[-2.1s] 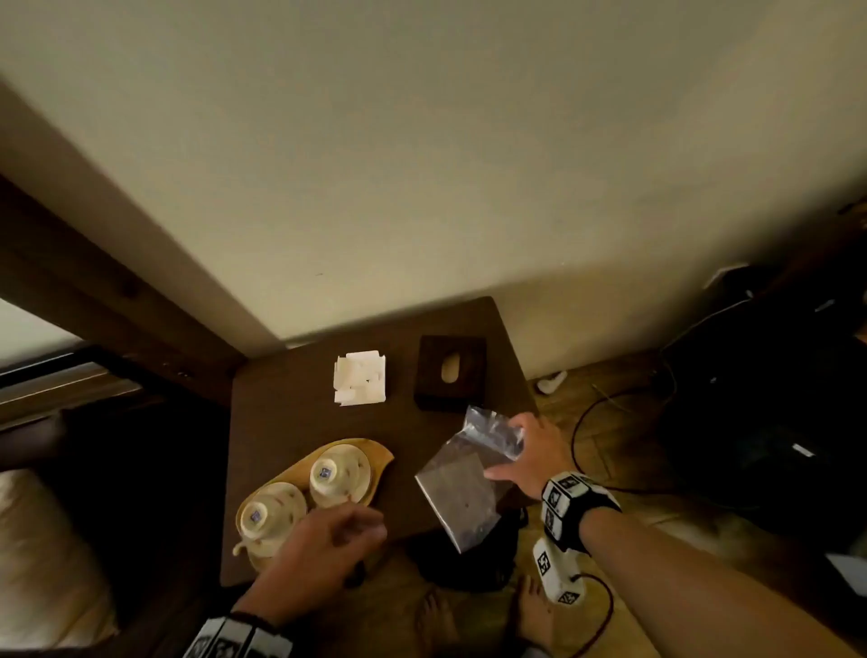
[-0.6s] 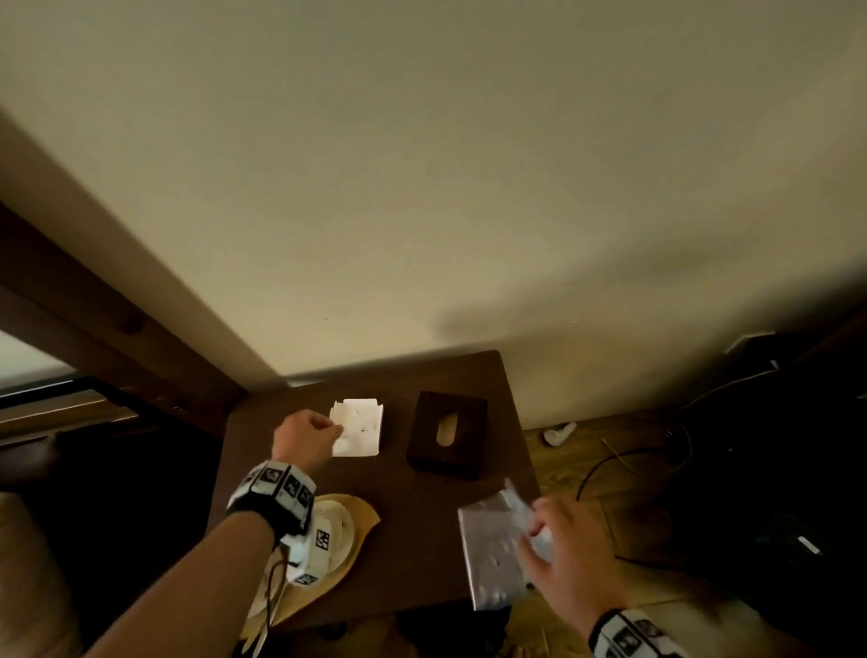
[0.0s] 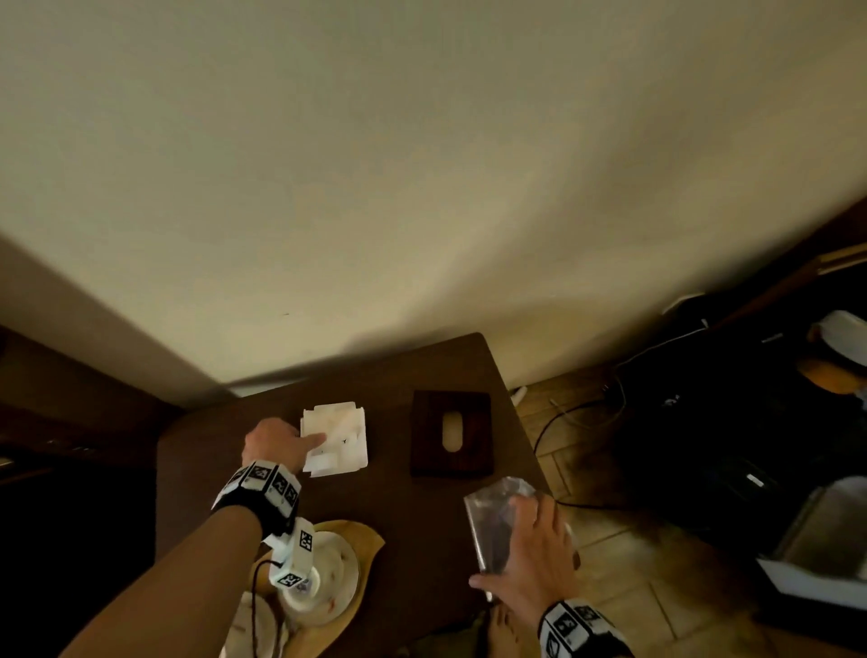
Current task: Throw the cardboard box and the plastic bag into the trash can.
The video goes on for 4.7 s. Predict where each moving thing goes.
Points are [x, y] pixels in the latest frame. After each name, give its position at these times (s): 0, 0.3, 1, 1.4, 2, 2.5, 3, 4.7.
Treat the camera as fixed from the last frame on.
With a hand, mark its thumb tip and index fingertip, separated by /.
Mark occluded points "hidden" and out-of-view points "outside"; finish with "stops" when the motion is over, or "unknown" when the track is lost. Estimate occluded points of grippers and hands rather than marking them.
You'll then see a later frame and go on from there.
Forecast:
clear plastic bag: [497, 522] [503, 504] [533, 566] outside outside outside outside hidden
small white cardboard box: [336, 438] [334, 445] [354, 449] [627, 603] outside outside outside hidden
left hand: [326, 437]/[303, 451] [313, 435]/[303, 448] [325, 443]/[325, 424] [622, 569]/[619, 541] outside outside outside outside
right hand: [464, 585]/[507, 501] [489, 539]/[533, 494] [537, 574]/[524, 581] outside outside outside outside outside

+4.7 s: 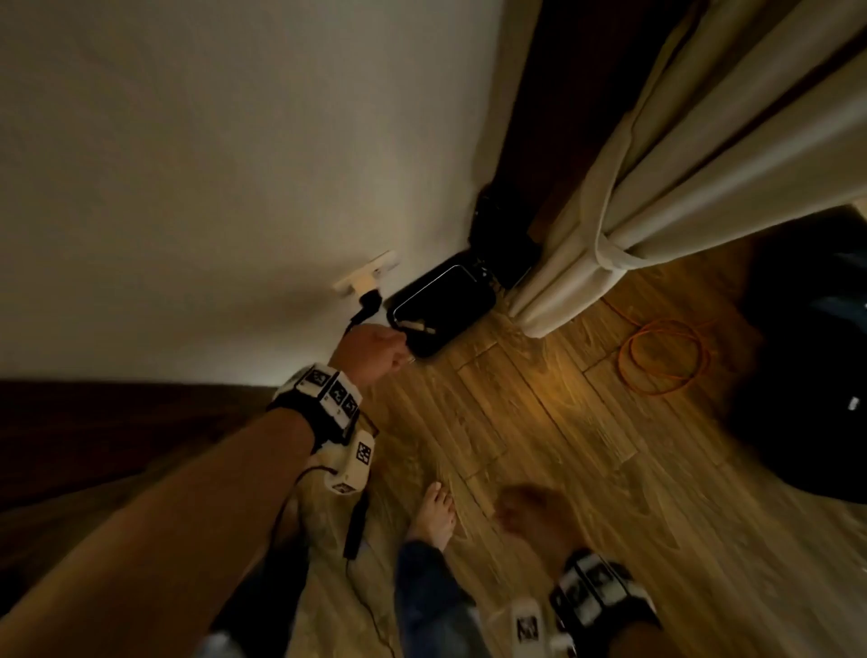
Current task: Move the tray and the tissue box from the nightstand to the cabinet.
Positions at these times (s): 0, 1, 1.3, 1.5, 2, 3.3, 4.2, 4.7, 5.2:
left hand: [406, 343]/[406, 352] outside outside outside unknown
right hand: [493, 507]/[501, 535] outside outside outside outside unknown

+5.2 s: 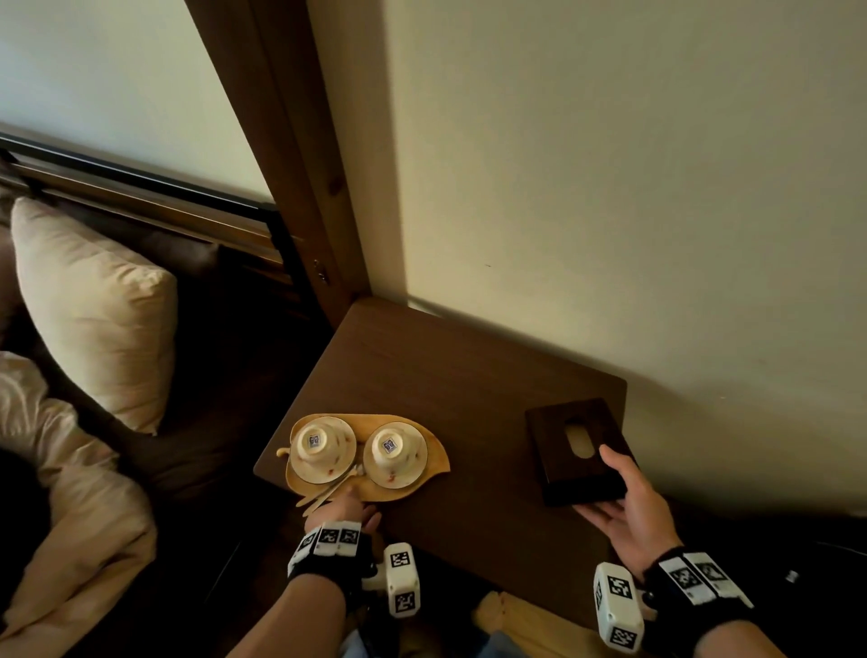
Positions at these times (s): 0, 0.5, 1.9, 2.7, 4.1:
dark brown tissue box: [578, 449] [583, 467] [641, 589] outside hidden
leaf-shaped wooden tray with teacups: [363, 457] [360, 452] [437, 406] outside hidden
left hand: [359, 487]/[357, 496] [359, 471]/[355, 477] [418, 431]/[419, 414] outside unknown
right hand: [601, 454]/[603, 454] [605, 467]/[605, 469] [671, 616]/[658, 608] unknown

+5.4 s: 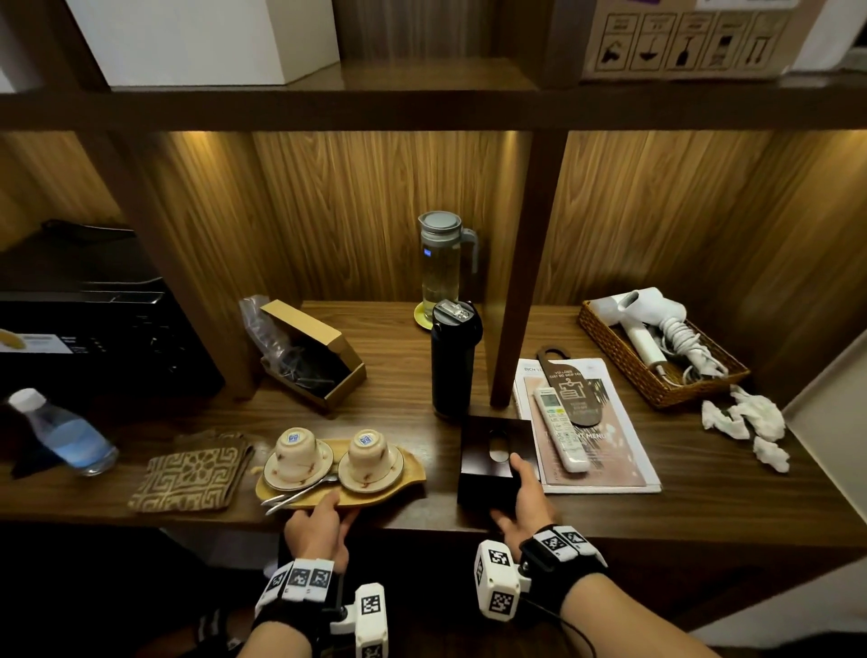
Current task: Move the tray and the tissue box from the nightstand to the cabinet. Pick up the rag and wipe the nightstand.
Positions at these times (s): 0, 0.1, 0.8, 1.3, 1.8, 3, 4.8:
brown patterned rag: [192, 476] [192, 476] [192, 476] [192, 476] [192, 476] [330, 509] hidden
left hand: [341, 495]/[330, 494] [342, 495]/[329, 494] [333, 496]/[336, 511] [335, 503]/[336, 525] [179, 479]/[180, 522] [295, 502]/[303, 459] unknown
right hand: [511, 454]/[513, 473] [511, 458]/[514, 477] [503, 481]/[509, 492] [493, 502]/[503, 514] [499, 528]/[508, 545] [399, 482]/[375, 509] unknown

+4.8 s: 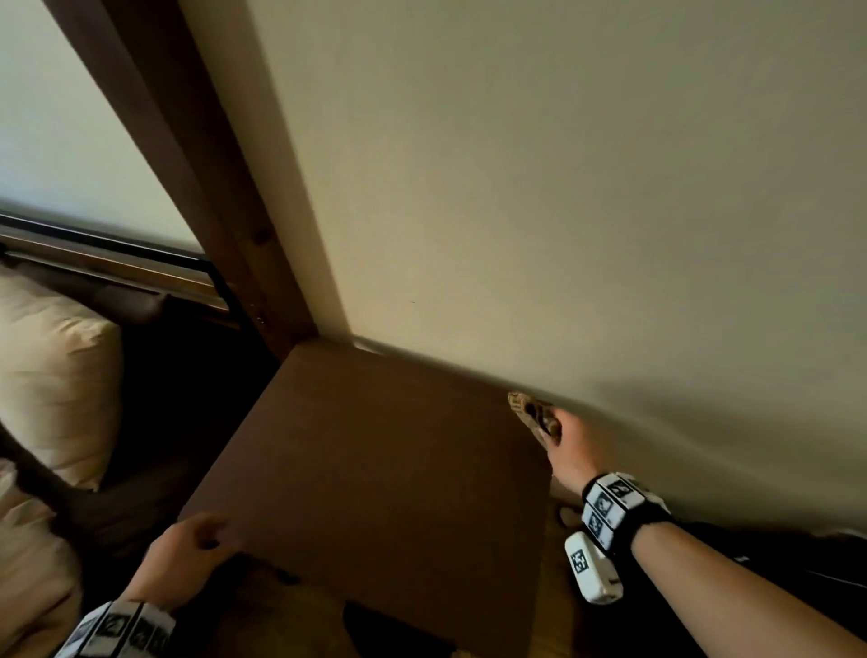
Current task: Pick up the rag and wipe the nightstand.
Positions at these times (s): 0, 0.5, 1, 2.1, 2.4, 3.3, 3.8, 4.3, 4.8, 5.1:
brown patterned rag: [534, 415] [530, 432] [479, 412] [303, 382] [359, 399] [426, 415] [436, 477] [486, 436] [534, 479] [468, 452]
right hand: [540, 436]/[537, 419] [504, 434]/[525, 412] [454, 411]/[458, 385] [285, 388]/[289, 355] [330, 402]/[339, 368] [388, 414]/[411, 385] [413, 491]/[423, 458] [454, 438]/[469, 412] [510, 489]/[522, 456] [455, 464]/[457, 429]

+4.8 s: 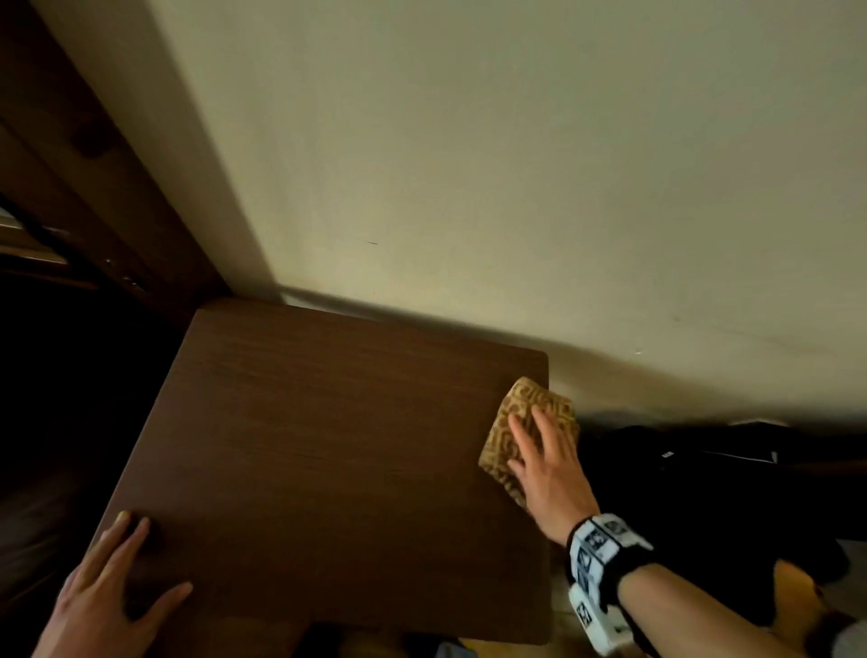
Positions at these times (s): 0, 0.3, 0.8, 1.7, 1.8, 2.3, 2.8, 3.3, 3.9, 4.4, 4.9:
brown patterned rag: [527, 437] [453, 418] [417, 418] [239, 385] [193, 404] [161, 514] [327, 450] [153, 571] [500, 593] [478, 495] [411, 578]
left hand: [192, 600]/[152, 539] [199, 599]/[148, 534] [184, 585]/[138, 523] [141, 603]/[108, 542] [117, 603]/[94, 546] [76, 625]/[65, 572] [76, 625]/[70, 574] outside/[4, 606] [175, 609]/[165, 559] [178, 619]/[165, 565] [186, 624]/[180, 567]
right hand: [513, 460]/[518, 419] [448, 443]/[444, 399] [403, 451]/[399, 403] [231, 416]/[229, 369] [183, 445]/[172, 395] [147, 564]/[126, 508] [302, 486]/[312, 437] [164, 625]/[108, 580] outside/[471, 590] [466, 522]/[459, 470] outside/[380, 569]

